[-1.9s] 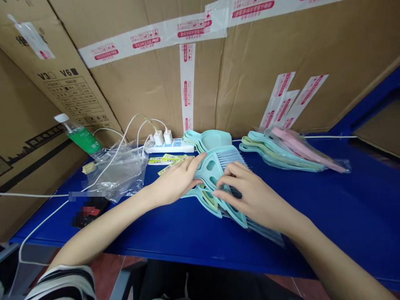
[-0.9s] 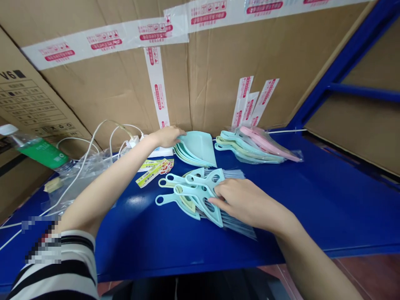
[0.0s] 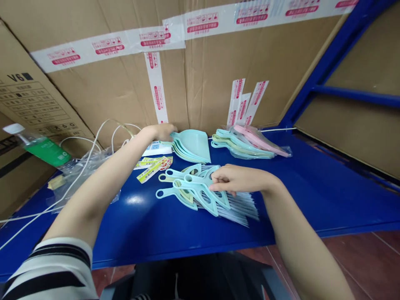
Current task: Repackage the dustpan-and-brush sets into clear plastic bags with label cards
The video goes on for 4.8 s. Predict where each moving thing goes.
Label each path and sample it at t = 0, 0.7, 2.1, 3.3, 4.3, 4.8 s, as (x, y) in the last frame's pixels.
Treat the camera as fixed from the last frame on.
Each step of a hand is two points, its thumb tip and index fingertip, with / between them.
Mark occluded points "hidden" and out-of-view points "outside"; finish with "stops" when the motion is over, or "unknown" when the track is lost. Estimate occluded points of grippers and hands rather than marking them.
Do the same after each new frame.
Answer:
teal hand brush: (216, 183) (219, 196) stops
pink hand brush: (258, 138) (252, 131) hidden (171, 160) (170, 172) (172, 174)
pink dustpan: (261, 142) (253, 134) hidden (172, 169) (172, 184) (173, 186)
clear plastic bag: (272, 143) (281, 148) hidden (177, 164) (177, 179) (178, 181)
yellow label card: hidden hidden hidden (173, 160) (170, 176) (170, 181)
left hand: (170, 142)/(176, 137) (238, 130)/(247, 123) unknown
right hand: (207, 188)/(225, 189) (250, 139)/(242, 138) (206, 160)/(197, 159) (192, 166)/(188, 162) (190, 168)/(188, 166) (192, 165)/(189, 159)

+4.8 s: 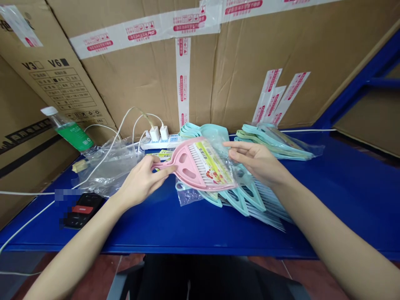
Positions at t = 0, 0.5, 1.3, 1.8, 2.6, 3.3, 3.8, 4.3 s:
pink hand brush: (195, 165) (199, 169) (150, 185) (141, 192) (175, 169) (184, 159) (194, 147) (189, 153)
pink dustpan: (196, 178) (200, 183) (146, 203) (139, 212) (175, 183) (183, 172) (193, 159) (190, 166)
clear plastic bag: (201, 172) (202, 177) (127, 211) (120, 222) (147, 192) (144, 187) (120, 173) (117, 170)
yellow label card: (212, 163) (215, 166) (192, 148) (175, 154) stops
left hand: (162, 173)/(175, 168) (164, 175)/(177, 170) (119, 199)/(133, 182) (106, 211)/(122, 194) (149, 179)/(155, 165) (143, 173)/(146, 165) (107, 174)/(117, 164) (116, 171)/(123, 159)
right hand: (223, 154)/(217, 149) (217, 168)/(213, 146) (189, 147)/(182, 142) (168, 147)/(167, 144) (193, 163)/(186, 159) (199, 163)/(190, 151) (207, 153)/(202, 140) (204, 155)/(195, 145)

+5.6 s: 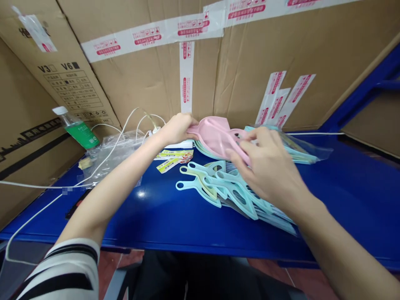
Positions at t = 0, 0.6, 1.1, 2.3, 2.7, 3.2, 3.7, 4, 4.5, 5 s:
pink hand brush: (238, 143) (262, 182) (271, 185) (275, 187) stops
pink dustpan: (217, 137) (219, 137) (220, 137) (219, 137) (224, 137) (223, 137) (224, 137) (226, 138) (229, 141) (229, 141)
teal hand brush: (288, 144) (288, 144) (288, 144) (288, 144) (288, 144) (288, 144) (288, 144) (288, 144) (288, 144) (294, 132)
teal dustpan: (292, 152) (292, 152) (292, 152) (292, 152) (292, 152) (292, 152) (292, 152) (292, 152) (292, 152) (302, 139)
clear plastic bag: (305, 148) (305, 148) (305, 148) (305, 148) (305, 148) (305, 148) (305, 148) (305, 148) (305, 148) (296, 139)
left hand: (195, 139)/(192, 133) (203, 131)/(206, 130) (198, 131)/(205, 128) (195, 129)/(206, 129) (197, 148)/(213, 145) (199, 149)/(209, 146) (199, 152)/(213, 144) (200, 154)/(213, 145) (259, 135)/(272, 120) (258, 129)/(267, 130)
right hand: (227, 150)/(231, 155) (262, 186)/(261, 193) (258, 170)/(248, 168) (237, 158)/(227, 155) (238, 155)/(226, 155) (239, 154)/(226, 152) (242, 154)/(232, 159) (243, 155)/(241, 159) (247, 153)/(248, 161) (253, 150)/(251, 157)

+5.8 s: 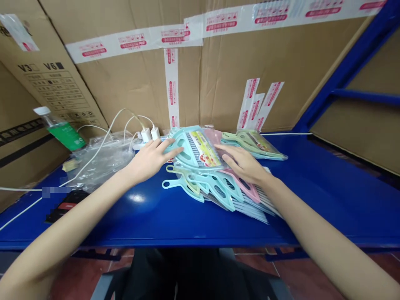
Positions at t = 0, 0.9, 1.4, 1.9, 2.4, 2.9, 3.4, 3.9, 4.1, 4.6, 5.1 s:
teal hand brush: (193, 149) (163, 163) (165, 163) (167, 164) (166, 165) (167, 165) (158, 166) (120, 190) (118, 189) (145, 174) (156, 162)
teal dustpan: (194, 161) (163, 176) (166, 175) (167, 176) (167, 178) (168, 178) (159, 178) (122, 206) (120, 206) (144, 190) (157, 177)
clear plastic bag: (201, 153) (164, 171) (166, 171) (167, 172) (167, 173) (168, 174) (156, 178) (122, 205) (120, 205) (139, 191) (132, 182)
yellow label card: (205, 148) (167, 160) (169, 161) (169, 162) (167, 162) (168, 164) (182, 151) (145, 157) (143, 161) stops
left hand: (164, 152)/(181, 149) (135, 170)/(156, 164) (137, 170)/(157, 164) (138, 171)/(158, 164) (140, 172)/(158, 166) (141, 172)/(159, 166) (130, 173)/(151, 167) (76, 211)/(109, 196) (75, 212)/(107, 197) (117, 185)/(130, 179) (119, 181)/(134, 171)
right hand: (219, 156)/(208, 149) (185, 159)/(186, 163) (184, 155)/(196, 164) (184, 159)/(195, 166) (188, 156)/(194, 165) (184, 161)/(178, 158) (195, 156)/(190, 141) (167, 150)/(157, 150) (163, 147)/(154, 149) (169, 160)/(168, 161) (177, 160)/(171, 155)

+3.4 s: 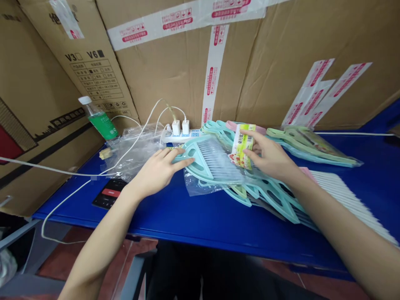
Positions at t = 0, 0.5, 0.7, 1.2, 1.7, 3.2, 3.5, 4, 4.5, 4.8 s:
teal hand brush: (206, 161) (170, 180) (167, 179) (196, 167) (204, 156) (225, 133) (226, 131) (220, 136) (217, 145) (224, 140)
teal dustpan: (207, 174) (169, 200) (166, 199) (196, 185) (207, 173) (229, 147) (229, 147) (223, 152) (220, 161) (231, 126)
clear plastic bag: (208, 175) (174, 198) (171, 198) (192, 186) (183, 176) (151, 159) (149, 157) (144, 156) (136, 147) (136, 147)
yellow label card: (242, 147) (194, 151) (198, 154) stops
left hand: (171, 166)/(192, 161) (125, 200)/(153, 187) (124, 200)/(150, 188) (163, 178)/(173, 172) (164, 174)/(179, 165) (141, 160)/(160, 148) (135, 158)/(151, 148) (155, 155)/(143, 146) (192, 153)/(196, 134) (206, 150)/(209, 126)
right hand: (242, 152)/(233, 135) (204, 144)/(192, 143) (201, 140)/(190, 141) (217, 156)/(213, 156) (226, 156)/(215, 150) (251, 132)/(250, 126) (250, 133)/(249, 128) (245, 137)/(242, 130) (245, 139)/(236, 133) (235, 154)/(233, 159)

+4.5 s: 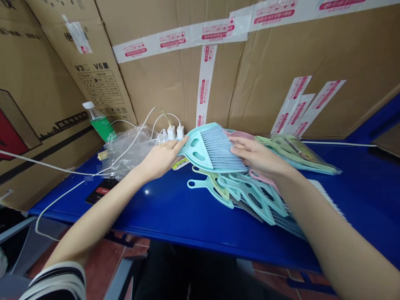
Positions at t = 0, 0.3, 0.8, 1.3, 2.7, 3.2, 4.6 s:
teal hand brush: (208, 149) (213, 144) (232, 142) (279, 156) (323, 201) stops
teal dustpan: (206, 163) (214, 132) (233, 131) (252, 146) (240, 134) (245, 135) (251, 145)
bagged green dustpan-and-brush set: (295, 152) (295, 152) (295, 152) (295, 152) (290, 143) (298, 140) (290, 138)
left hand: (182, 155)/(186, 138) (193, 153)/(197, 132) (211, 149)/(218, 126) (261, 161)/(253, 139) (227, 127)/(230, 118) (232, 128)/(234, 120) (263, 135)/(268, 131)
right hand: (228, 144)/(222, 139) (216, 156)/(216, 162) (223, 152)/(237, 165) (270, 158)/(292, 178) (286, 158)/(281, 147) (297, 153)/(290, 148) (310, 139)/(294, 136)

